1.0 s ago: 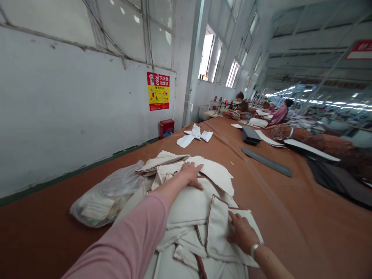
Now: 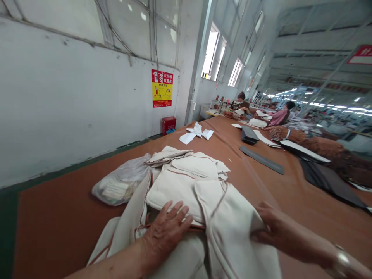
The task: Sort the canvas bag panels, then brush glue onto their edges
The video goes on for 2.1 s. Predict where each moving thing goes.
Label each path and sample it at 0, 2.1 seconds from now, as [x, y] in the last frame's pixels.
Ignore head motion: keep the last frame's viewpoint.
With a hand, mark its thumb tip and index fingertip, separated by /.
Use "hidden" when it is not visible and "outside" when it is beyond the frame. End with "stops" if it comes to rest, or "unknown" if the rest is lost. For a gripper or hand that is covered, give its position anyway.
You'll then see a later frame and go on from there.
cream canvas panel with brown edge: [235, 229] outside
left hand: [185, 229]/[193, 218] outside/[151, 278]

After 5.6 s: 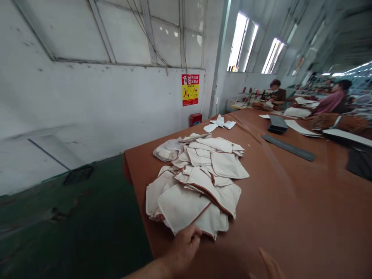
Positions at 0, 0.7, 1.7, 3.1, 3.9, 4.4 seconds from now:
bundle of cream canvas panels: hidden hidden [278, 276] [243, 238] [224, 238] [234, 233]
left hand: [198, 240]/[202, 239] [177, 206]/[179, 208] [191, 223]/[184, 212] [214, 212]/[220, 218] [215, 232]/[221, 233] [238, 239]/[250, 248]

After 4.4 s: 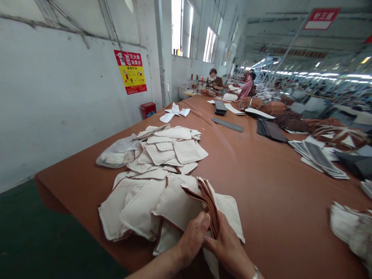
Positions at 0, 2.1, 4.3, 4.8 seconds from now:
left hand: [211, 217]/[219, 217] [204, 246]/[205, 247] unknown

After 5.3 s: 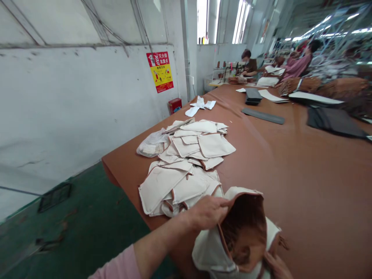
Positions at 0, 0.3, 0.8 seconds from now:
cream canvas pouch panel with brown lining: [235, 232] [229, 221] [230, 230]
left hand: [226, 214]/[238, 211] [244, 238]/[251, 237] [169, 191]/[170, 179]
right hand: [260, 246]/[254, 245] [268, 231]/[245, 223] [243, 238]/[243, 234]

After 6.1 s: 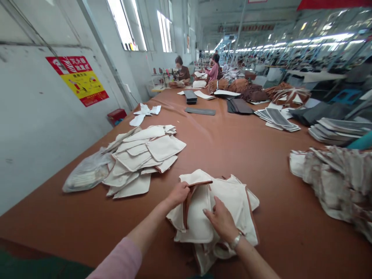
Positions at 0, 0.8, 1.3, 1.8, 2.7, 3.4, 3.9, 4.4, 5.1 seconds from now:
stack of cream canvas panels with brown lining: [196, 208] [190, 204] [210, 188] [207, 198] [201, 213] [209, 191] [218, 200] [221, 193] [280, 220]
left hand: [192, 188]/[191, 191] [181, 195]/[182, 197] [202, 190]/[202, 190] unknown
right hand: [206, 212]/[213, 199] [198, 198]/[199, 196] [221, 177]/[220, 171] [219, 192]/[220, 188] [211, 203]/[214, 199] [227, 186]/[225, 179] [223, 210]/[221, 192] [251, 199]/[238, 183] [332, 265]/[304, 221]

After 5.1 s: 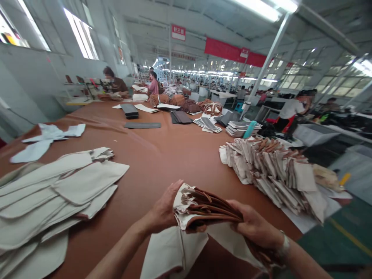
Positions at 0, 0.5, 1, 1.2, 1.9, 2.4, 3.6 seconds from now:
stack of cream canvas panels with brown lining: [209, 213] [258, 201] [328, 160] [316, 143] [260, 143] hidden hidden
cream canvas panel with brown edge: hidden hidden hidden hidden [174, 245] [169, 248] outside
cream canvas panel with brown edge: hidden hidden hidden hidden [192, 223] [192, 223] [184, 239]
left hand: [185, 221]/[183, 185] [252, 199]/[248, 184] [332, 172]/[321, 166] [323, 146]/[319, 147] unknown
right hand: [236, 229]/[219, 205] [293, 213]/[277, 203] [340, 140]/[335, 143] [320, 124]/[316, 126] unknown

